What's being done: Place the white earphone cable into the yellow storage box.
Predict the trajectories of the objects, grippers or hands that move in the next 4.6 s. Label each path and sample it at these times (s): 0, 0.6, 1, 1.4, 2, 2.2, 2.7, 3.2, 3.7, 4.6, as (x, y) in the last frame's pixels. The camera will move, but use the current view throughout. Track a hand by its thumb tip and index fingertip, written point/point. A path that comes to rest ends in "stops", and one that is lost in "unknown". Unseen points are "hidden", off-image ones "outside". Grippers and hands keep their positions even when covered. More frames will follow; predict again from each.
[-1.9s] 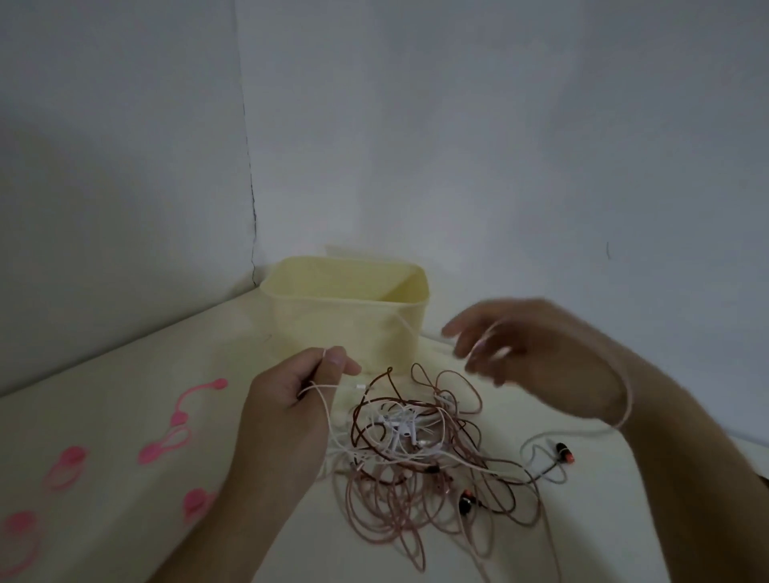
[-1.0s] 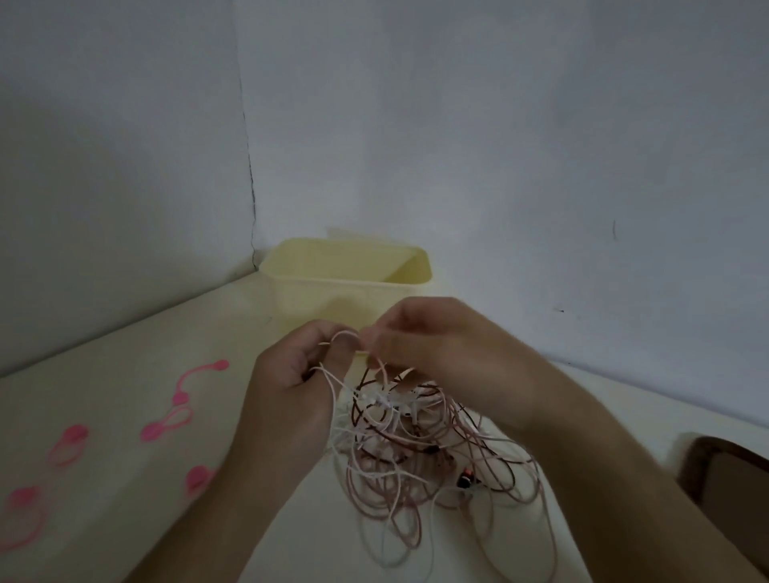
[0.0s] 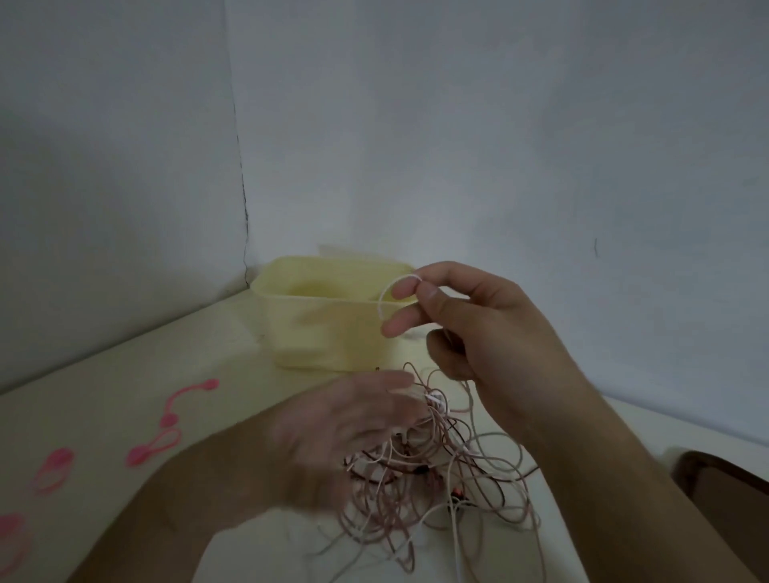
white earphone cable: (415, 349) (345, 365) (350, 358) (344, 367) (349, 382) (319, 349) (356, 399) (349, 366) (326, 339) (350, 366)
left hand: (361, 506)/(429, 398) (334, 355)/(372, 377) (348, 386)/(372, 365) (339, 376)/(359, 353) (353, 382)/(374, 372) (317, 350)/(336, 327) (359, 385)/(383, 387) (346, 375)/(372, 362) (319, 353)/(343, 319) (342, 367)/(370, 361)
right hand: (426, 290)/(404, 301) (378, 335)/(361, 337) (389, 345)/(376, 362) (356, 393)/(362, 423) (369, 342)/(380, 373) (359, 379)/(358, 410) (377, 347)/(385, 369) (357, 372)/(367, 395) (357, 375)/(368, 406) (389, 355)/(375, 383)

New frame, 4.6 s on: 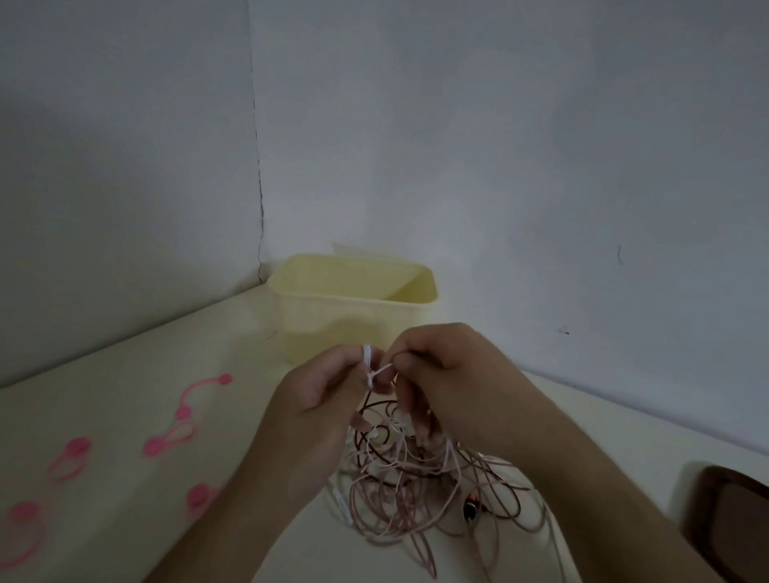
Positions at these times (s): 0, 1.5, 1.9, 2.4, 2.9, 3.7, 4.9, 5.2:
white earphone cable: (369, 367) (349, 351) (363, 395) (334, 327) (320, 329) (312, 340) stops
left hand: (361, 367)/(389, 362) (341, 358)/(377, 338) (369, 358)/(387, 400) (331, 344)/(349, 314) (336, 343)/(342, 322) (317, 357)/(331, 346) (325, 365)/(341, 352) (325, 360)/(338, 348)
right hand: (408, 357)/(394, 384) (381, 366)/(377, 399) (384, 352)/(400, 383) (373, 379)/(365, 415) (394, 369)/(356, 342) (473, 332)/(429, 324) (482, 279)/(462, 370) (475, 305)/(464, 390)

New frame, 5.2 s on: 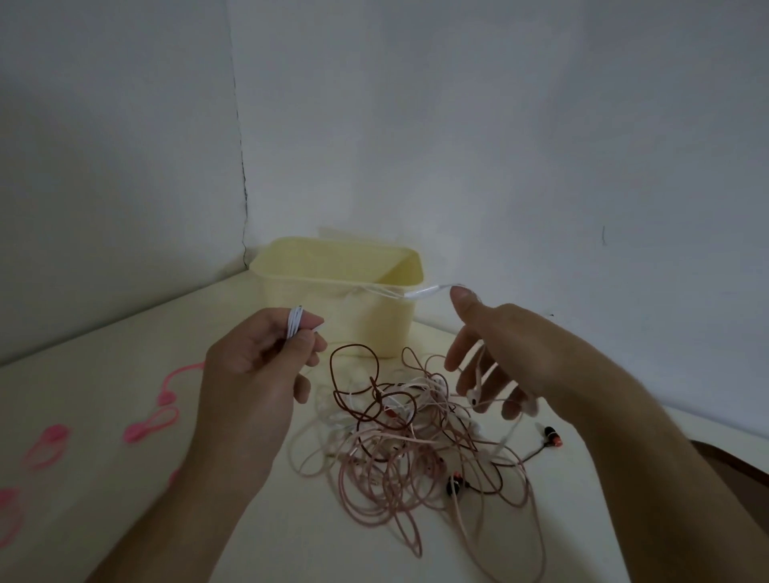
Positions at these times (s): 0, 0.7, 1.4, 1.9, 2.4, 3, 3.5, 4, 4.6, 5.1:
white earphone cable: (298, 321) (307, 325) (352, 343) (356, 344) (352, 383) (338, 325) (351, 351) (349, 350) (343, 355) (342, 356)
left hand: (308, 342)/(320, 329) (315, 347)/(331, 336) (359, 358)/(374, 348) (352, 354)/(381, 329) (352, 342)/(378, 382) (333, 332)/(356, 311) (368, 376)/(384, 383) (370, 363)/(383, 381) (351, 345)/(360, 379) (353, 346)/(366, 375)
right hand: (459, 285)/(448, 370) (481, 268)/(464, 351) (390, 344)/(394, 378) (386, 338)/(386, 363) (365, 346)/(387, 372) (365, 364)/(361, 392) (345, 353)/(357, 346) (367, 348)/(372, 353) (351, 381)/(359, 364) (356, 370)/(362, 365)

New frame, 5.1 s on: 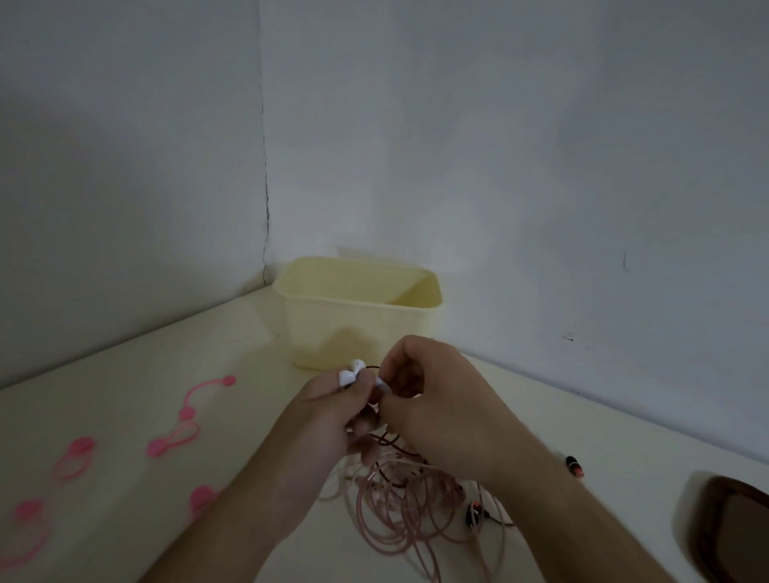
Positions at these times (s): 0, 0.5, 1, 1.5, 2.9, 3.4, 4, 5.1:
white earphone cable: (364, 379) (371, 420) (368, 415) (393, 380) hidden hidden (366, 397) (374, 394)
pink cable tie: (201, 387) (201, 387) (201, 387) (201, 387) (201, 387) (190, 393) (272, 300) (368, 386)
left hand: (375, 370)/(387, 399) (381, 360)/(398, 386) (358, 352)/(385, 393) (391, 385)/(393, 368) unknown
right hand: (378, 393)/(383, 389) (362, 405)/(365, 377) (380, 403)/(377, 401) (395, 370)/(401, 364) (297, 365)/(272, 357) (208, 393)/(214, 380) (306, 277)/(308, 298) (378, 376)/(389, 395)

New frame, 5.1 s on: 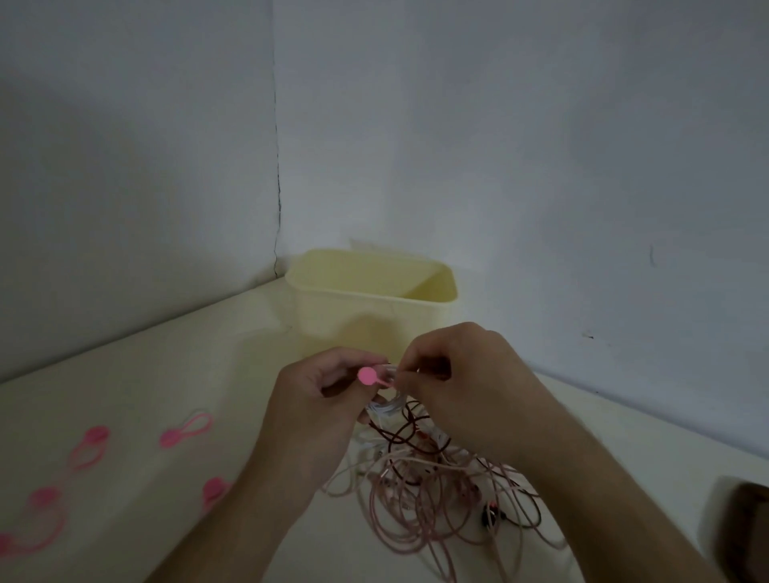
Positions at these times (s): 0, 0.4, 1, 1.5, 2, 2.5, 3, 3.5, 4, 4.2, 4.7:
white earphone cable: (388, 389) (394, 390) (393, 399) (402, 391) (411, 379) (405, 378) (396, 379) (391, 386) (404, 389) (407, 389) (401, 382)
pink cable tie: (382, 381) (399, 391) (419, 389) (421, 387) (430, 377) (431, 377) (424, 374) (426, 371) (418, 358) (418, 355) (408, 357)
left hand: (376, 376)/(386, 367) (381, 375)/(390, 369) (389, 385)/(402, 378) (400, 384)/(407, 371) (395, 383)/(396, 376) (396, 382)/(405, 372) (389, 381)/(401, 364) (393, 382)/(400, 358) (403, 387)/(411, 358) (406, 383)/(413, 356) (401, 376)/(407, 348)
right hand: (393, 372)/(403, 391) (391, 387)/(426, 389) (396, 383)/(416, 387) (397, 385)/(410, 385) (397, 377)/(422, 378) (398, 376)/(415, 373) (411, 374)/(406, 361) (410, 375)/(411, 380) (417, 352)/(417, 349) (424, 342)/(425, 338) (426, 347)/(400, 356)

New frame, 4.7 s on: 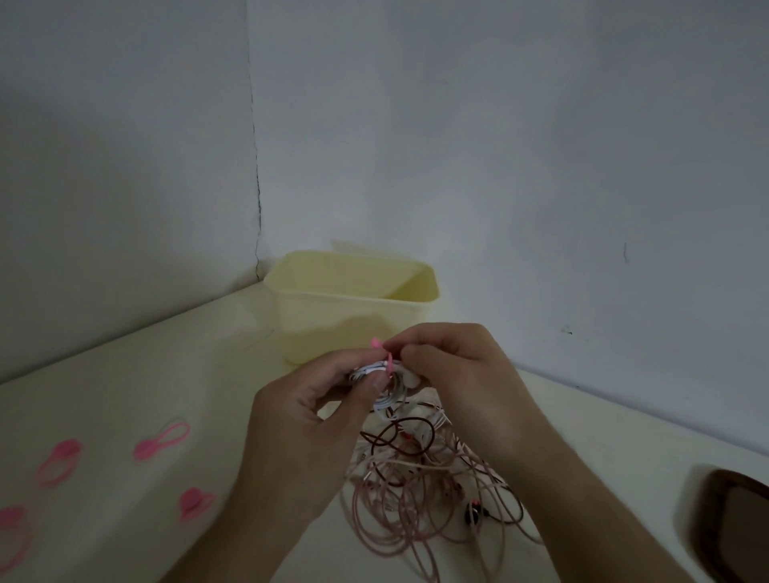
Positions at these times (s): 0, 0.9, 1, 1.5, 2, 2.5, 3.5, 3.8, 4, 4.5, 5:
white earphone cable: (381, 383) (380, 368) (382, 367) (379, 368) (379, 367) (371, 369) (354, 371) (357, 367) (354, 371) (356, 371) (360, 381)
pink cable tie: (387, 358) (386, 359) (386, 359) (381, 360) (381, 359) (369, 365) (364, 363) (368, 357) (368, 360) (372, 363) (369, 357)
left hand: (380, 378)/(386, 350) (374, 374)/(380, 352) (373, 374)/(381, 352) (372, 373)/(375, 350) (373, 376)/(376, 347) (372, 379)/(372, 346) (352, 383)/(363, 354) (361, 383)/(364, 346) (364, 384)/(371, 346) (356, 385)/(368, 347) (353, 366)/(372, 351)
right hand: (405, 347)/(379, 357) (395, 370)/(376, 363) (396, 369)/(378, 366) (391, 370)/(376, 368) (390, 373)/(379, 366) (384, 368)/(385, 348) (377, 378)/(364, 372) (388, 371)/(376, 364) (404, 384)/(380, 368) (388, 379)/(379, 368) (391, 372)/(379, 374)

